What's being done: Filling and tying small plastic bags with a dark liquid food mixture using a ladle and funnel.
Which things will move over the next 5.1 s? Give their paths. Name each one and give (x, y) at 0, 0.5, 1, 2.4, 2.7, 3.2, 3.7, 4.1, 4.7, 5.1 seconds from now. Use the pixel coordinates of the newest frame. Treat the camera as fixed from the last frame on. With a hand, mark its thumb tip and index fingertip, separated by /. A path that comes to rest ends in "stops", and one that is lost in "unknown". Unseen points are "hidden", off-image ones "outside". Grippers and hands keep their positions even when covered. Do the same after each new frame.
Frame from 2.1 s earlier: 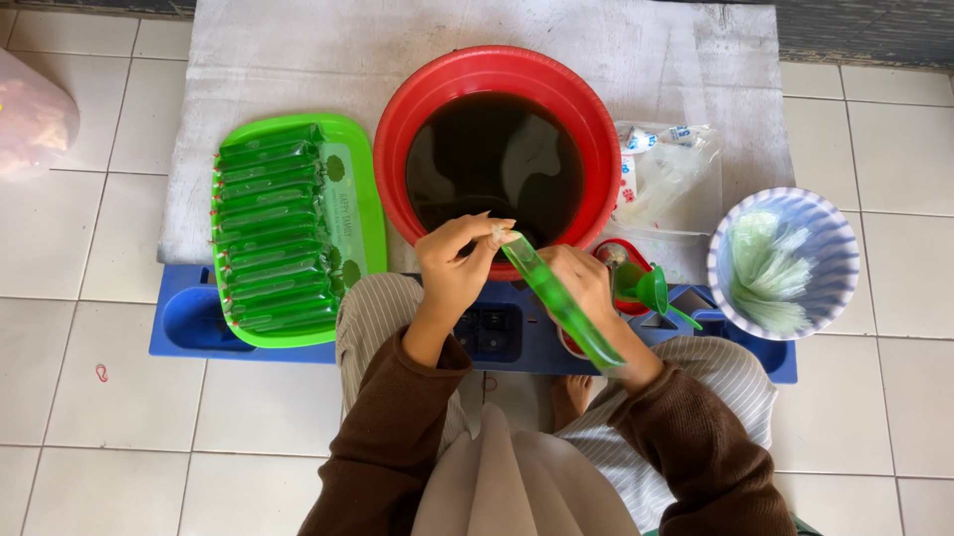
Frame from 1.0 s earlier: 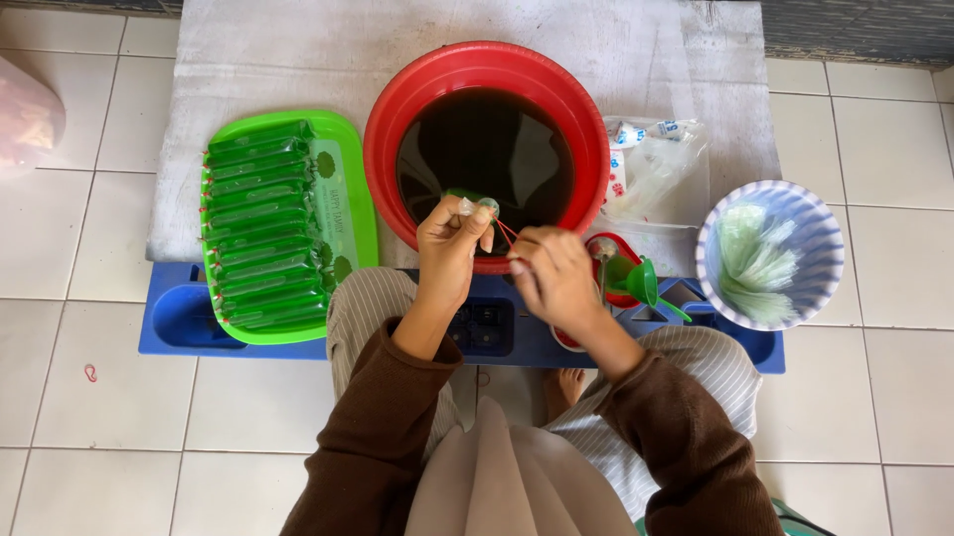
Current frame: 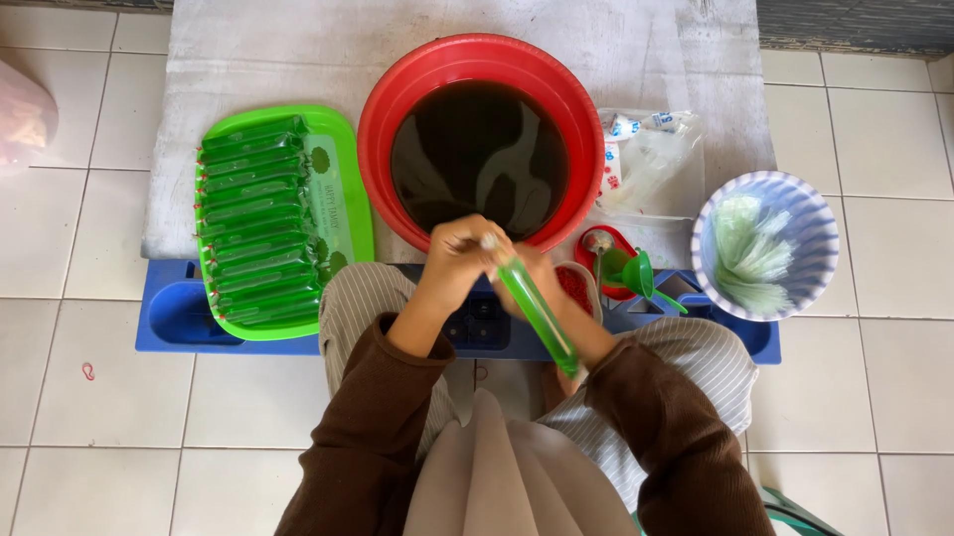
tube bag of green liquid: (535, 311) (549, 279) (471, 283) (470, 264) (502, 237) (505, 251) (491, 238) (503, 250) (506, 266) (501, 267)
red rubber band: (503, 236) (501, 239) (498, 243) (487, 253) (512, 237) (515, 220) hidden hidden hidden hidden
left hand: (510, 254)/(494, 254) (532, 262)/(516, 266) (504, 221)/(493, 227) (479, 196)/(474, 213) (480, 193)/(483, 207) (501, 209)/(493, 215) (518, 223)/(511, 231) (515, 261)/(519, 244) (495, 271)/(509, 255) (498, 278)/(514, 268)
right hand: (494, 267)/(502, 270) (477, 291)/(494, 282) (517, 247)/(502, 256) (502, 282)/(494, 294) (542, 240)/(532, 273) (543, 222)/(516, 210) (513, 242)/(509, 234) (524, 256)/(528, 256) (521, 273)/(523, 282) (530, 266)/(526, 273)

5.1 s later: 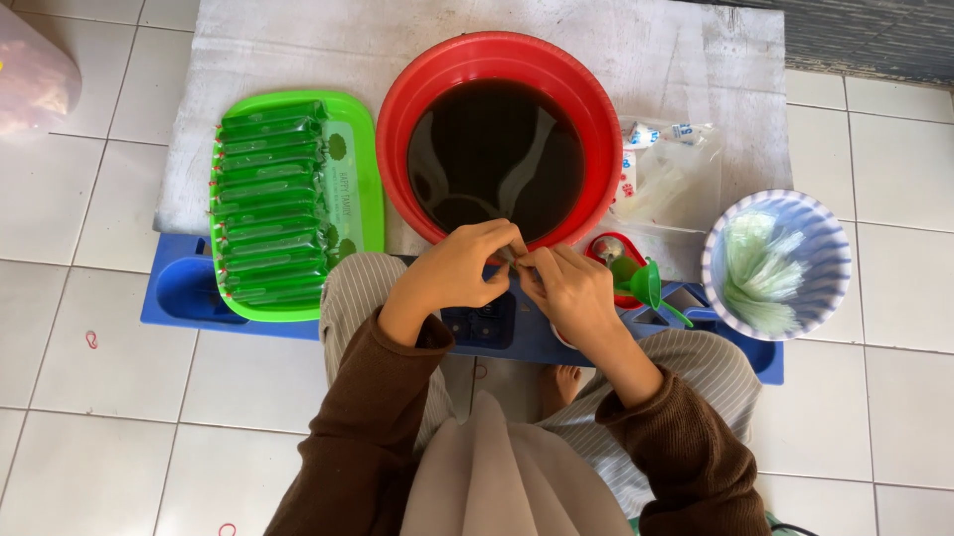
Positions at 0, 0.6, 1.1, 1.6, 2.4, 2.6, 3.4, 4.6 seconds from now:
tube bag of green liquid: (507, 259) hidden hidden (528, 242) (520, 257) (525, 253) (509, 267) hidden
red rubber band: hidden hidden hidden hidden (527, 247) hidden hidden (546, 226)
left hand: (504, 270)/(521, 261) (504, 264)/(533, 242) (510, 247)/(517, 247) (529, 249)/(533, 232) (519, 237)/(514, 224) (526, 240)/(528, 235) (534, 250)/(534, 239) (549, 244)/(555, 252)
right hand: (536, 261)/(532, 267) (533, 259)/(533, 262) (531, 252)/(530, 249) (543, 239)/(544, 233) (525, 248)/(526, 244) (534, 244)/(534, 238) (531, 241)/(523, 240) (549, 226)/(562, 222)

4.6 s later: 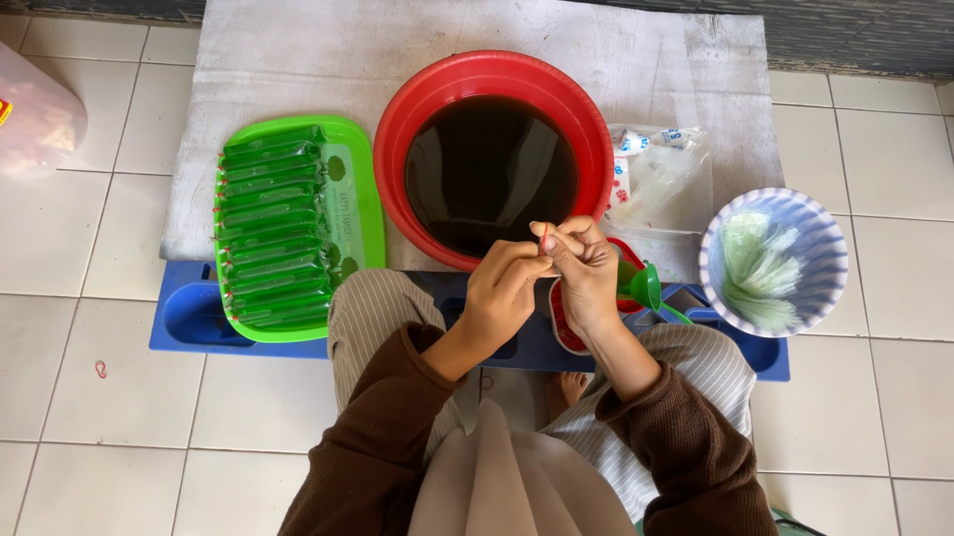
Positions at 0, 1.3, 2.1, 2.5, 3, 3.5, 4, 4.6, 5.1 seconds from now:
tube bag of green liquid: hidden (515, 265) (531, 277) (528, 292) (529, 251) (537, 244) (524, 259) (519, 269) (505, 249)
red rubber band: (544, 237) (514, 238) (527, 249) (541, 253) (534, 220) (548, 231) (538, 239) (522, 237) (509, 235)
left hand: (548, 254)/(554, 261) (505, 232)/(507, 238) (518, 236)/(521, 247) (522, 238)/(523, 250) (535, 242)/(535, 255) (548, 247)/(547, 259) (528, 230)/(525, 229) (524, 232)/(520, 226) (497, 220)/(492, 217)
right hand: (547, 236)/(559, 232) (519, 246)/(524, 229) (540, 239)/(533, 258) (563, 251)/(560, 272) (540, 228)/(539, 202) (548, 231)/(547, 213) (537, 235)/(533, 236) (526, 244)/(531, 243) (521, 253)/(528, 218)

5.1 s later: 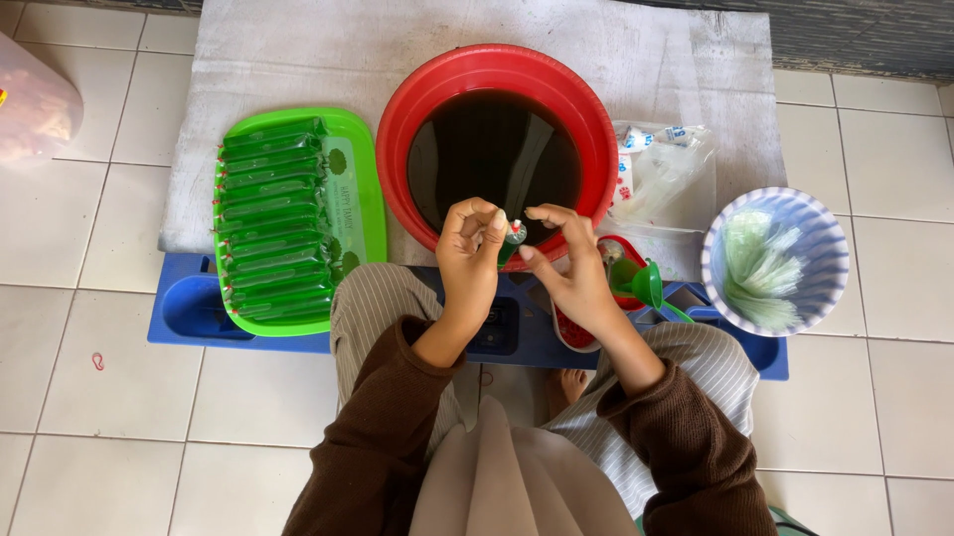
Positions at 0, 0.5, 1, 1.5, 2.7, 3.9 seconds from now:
tube bag of green liquid: (510, 243) (472, 243) (403, 249) (277, 208) (241, 98) (286, 113)
red rubber band: (516, 228) (433, 203) (354, 230) hidden hidden (242, 120)
left hand: (500, 214)/(495, 211) (418, 190)/(418, 188) (336, 231)/(332, 218) (218, 217)/(204, 202) (228, 117)/(217, 108) (649, 162)/(651, 142)
right hand: (524, 248)/(531, 212) (494, 276)/(500, 272) (459, 265)/(465, 243) (377, 218)/(373, 189) (322, 149)/(289, 99) (672, 180)/(680, 160)

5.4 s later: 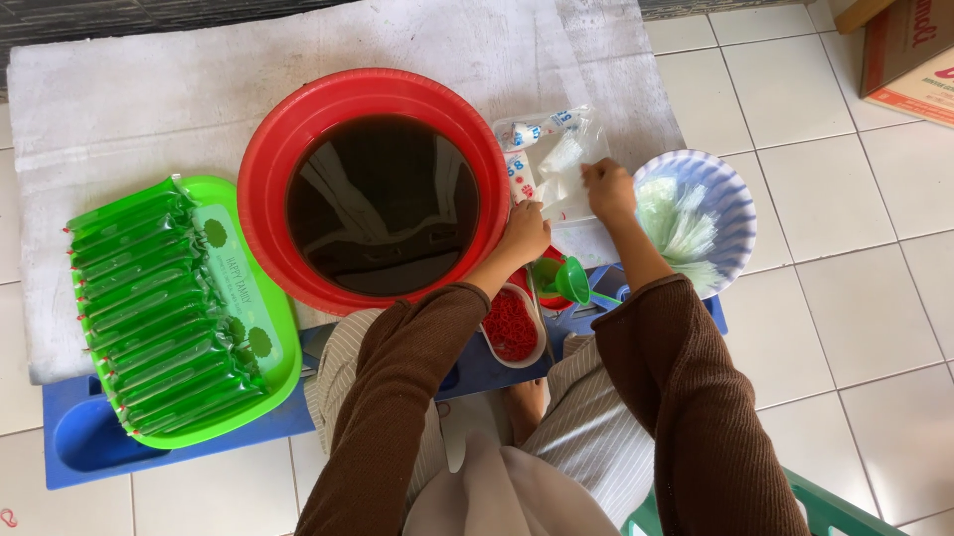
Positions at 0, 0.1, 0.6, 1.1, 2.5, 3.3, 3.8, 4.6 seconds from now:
clear narrow plastic bag: (563, 174) (577, 171) (634, 130) (539, 216) (473, 270) (489, 287) (500, 295) (520, 310)
green plastic funnel: (569, 280) (569, 280) (569, 280) (569, 280) (513, 217) (514, 225) (505, 251) (517, 257)
left hand: (547, 220)/(542, 206) (547, 223)/(542, 211) (568, 221)/(552, 211) (512, 164)/(521, 156) (480, 271)/(477, 266) (500, 284)/(491, 262) (506, 287)/(482, 243) (530, 303)/(464, 214)
right hand: (584, 165)/(588, 176) (614, 148)/(611, 160) (677, 136)/(671, 139) (580, 271)/(576, 276) (531, 270)/(539, 272) (533, 274)/(514, 277) (518, 319)/(518, 285) (605, 304)/(597, 301)

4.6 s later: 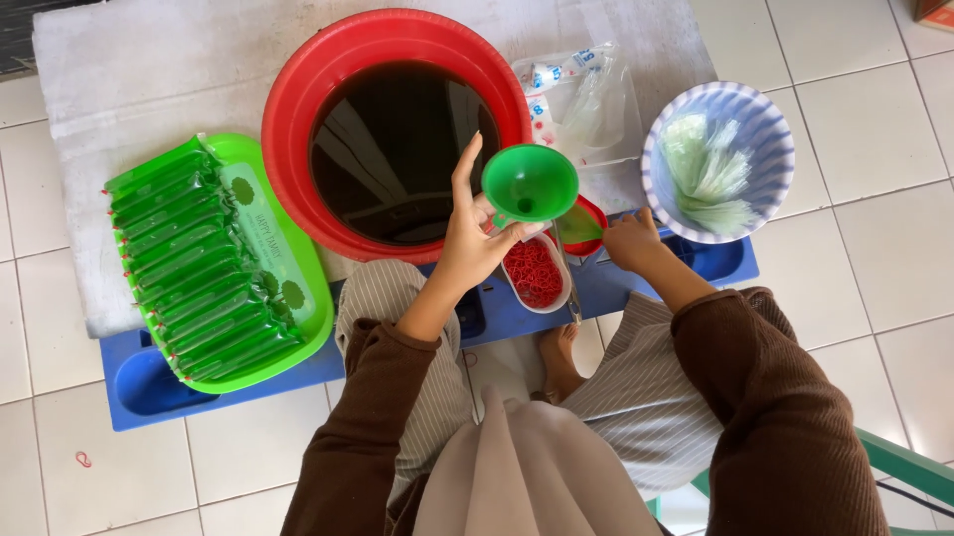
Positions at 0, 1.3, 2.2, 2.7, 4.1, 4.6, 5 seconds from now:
clear narrow plastic bag: (532, 229) (367, 280) (397, 272) (410, 276) (406, 254) stops
green plastic funnel: (529, 185) (300, 225) (387, 219) (393, 200) (392, 198) (369, 238) (393, 198)
green plastic ladle: (578, 225) (392, 180) (389, 153) (410, 132) (389, 150) (398, 156) hidden
left hand: (543, 224)/(473, 130) (338, 253)/(252, 206) (396, 255)/(323, 188) (402, 235)/(327, 173) (403, 233)/(348, 179) (374, 254)/(303, 199) (400, 232)/(341, 182)
right hand: (623, 247)/(615, 245) (449, 182)/(444, 176) (458, 171)/(460, 167) (472, 158)/(481, 150) (460, 164)/(469, 155) (461, 166)/(467, 160) (470, 186)/(467, 179)

